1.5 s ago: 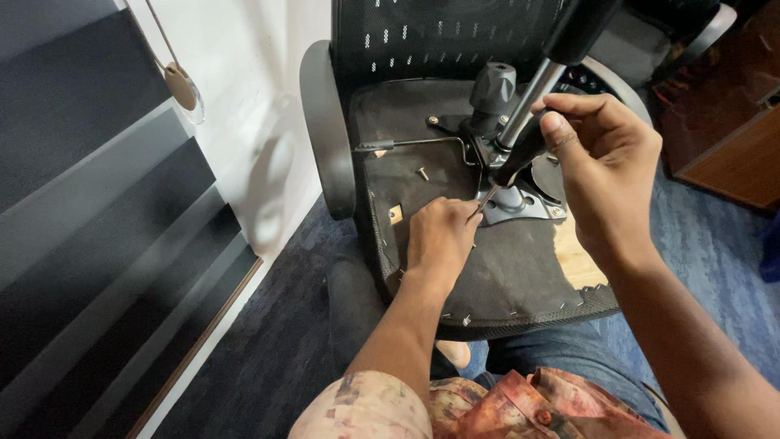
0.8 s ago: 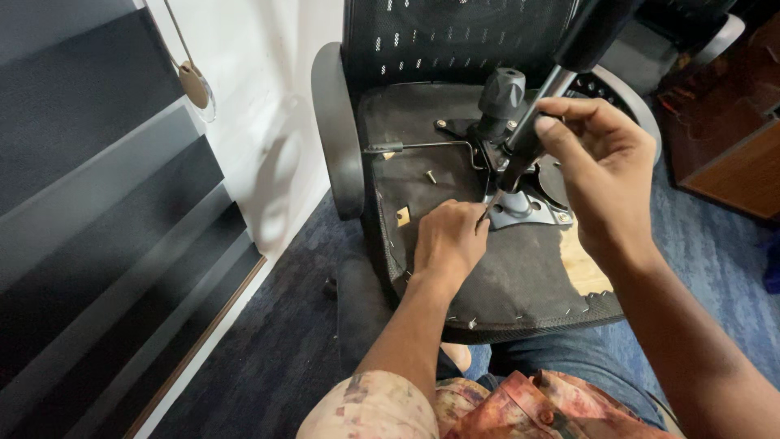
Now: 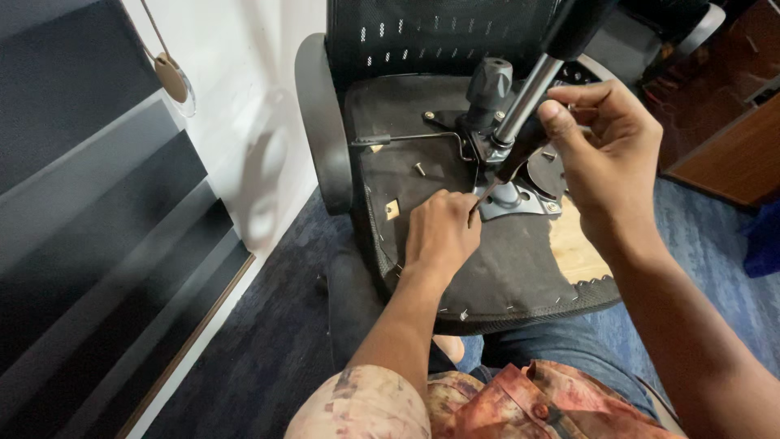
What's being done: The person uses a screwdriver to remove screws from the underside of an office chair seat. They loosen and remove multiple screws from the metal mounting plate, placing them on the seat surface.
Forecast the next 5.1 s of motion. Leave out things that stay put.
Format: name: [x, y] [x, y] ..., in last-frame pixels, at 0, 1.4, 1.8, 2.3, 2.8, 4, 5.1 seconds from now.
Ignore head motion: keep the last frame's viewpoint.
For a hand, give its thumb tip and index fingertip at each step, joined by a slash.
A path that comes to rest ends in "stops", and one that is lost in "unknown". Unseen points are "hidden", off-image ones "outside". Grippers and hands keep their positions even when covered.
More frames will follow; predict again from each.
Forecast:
black-handled screwdriver: [517, 156] [518, 152] [520, 151] [522, 153] [521, 149] [526, 139] [559, 153]
left hand: [472, 211]/[470, 211] [477, 209]/[472, 206] [476, 212]/[474, 202] [474, 214]/[470, 206] [475, 213]/[469, 204] [475, 220]/[471, 189] [472, 210]/[473, 197]
right hand: [546, 106]/[552, 99] [553, 104]/[554, 103] [567, 105]/[566, 100] [569, 110]/[568, 105] [565, 101]/[560, 92] [568, 92]/[572, 80] [599, 119]/[607, 99]

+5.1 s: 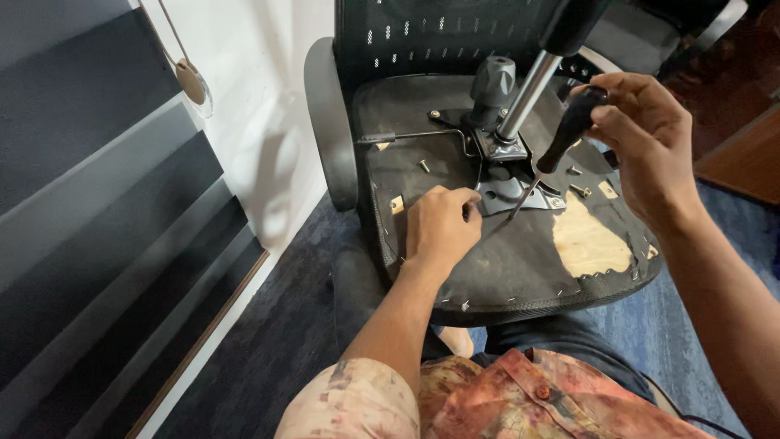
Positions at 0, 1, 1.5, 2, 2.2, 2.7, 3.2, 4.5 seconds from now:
black-handled screwdriver: [557, 149] [629, 141] [625, 143] [622, 144] [622, 144] [621, 147] [617, 148] [614, 148]
left hand: [475, 208]/[476, 196] [478, 211]/[480, 197] [478, 207]/[480, 200] [509, 211]/[514, 205] [552, 210]/[556, 178] [569, 202]/[563, 198] [565, 199]/[555, 199] [564, 200]/[563, 196]
right hand: [596, 114]/[604, 94] [664, 91]/[688, 73] [655, 93]/[691, 81] [645, 97]/[690, 94] [638, 97]/[685, 95] [645, 101]/[683, 108] [651, 103]/[676, 110] [656, 96]/[675, 92]

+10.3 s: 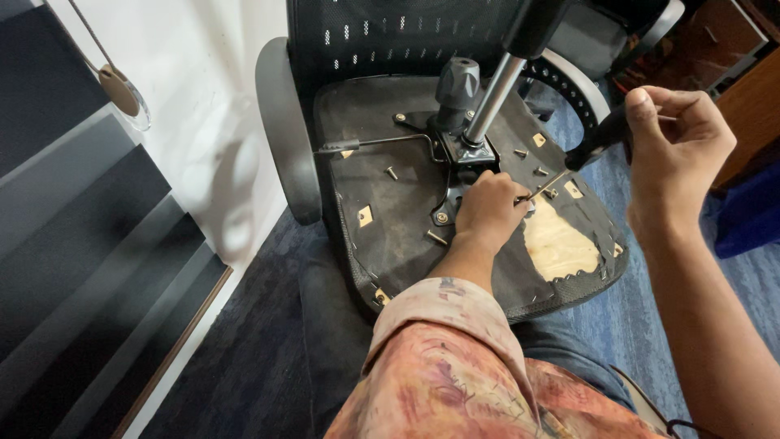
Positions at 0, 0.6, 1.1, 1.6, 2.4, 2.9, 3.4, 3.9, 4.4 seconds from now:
right hand: [638, 98]/[640, 90] [642, 103]/[657, 93] [645, 96]/[651, 90] [648, 100]/[654, 93] [626, 94]/[647, 83] [635, 93]/[657, 99] [654, 104]/[667, 96] [652, 97]/[662, 91] [649, 94]/[658, 87]

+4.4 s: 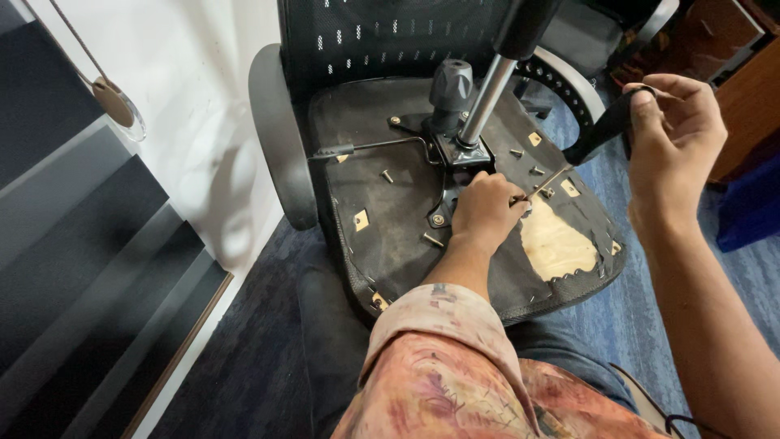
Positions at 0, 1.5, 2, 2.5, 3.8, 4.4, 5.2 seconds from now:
right hand: [641, 91]/[650, 85] [650, 98]/[660, 94] [632, 92]/[639, 81] [638, 93]/[645, 90] [651, 85]/[654, 82] [648, 94]/[654, 85] [625, 87]/[639, 87]

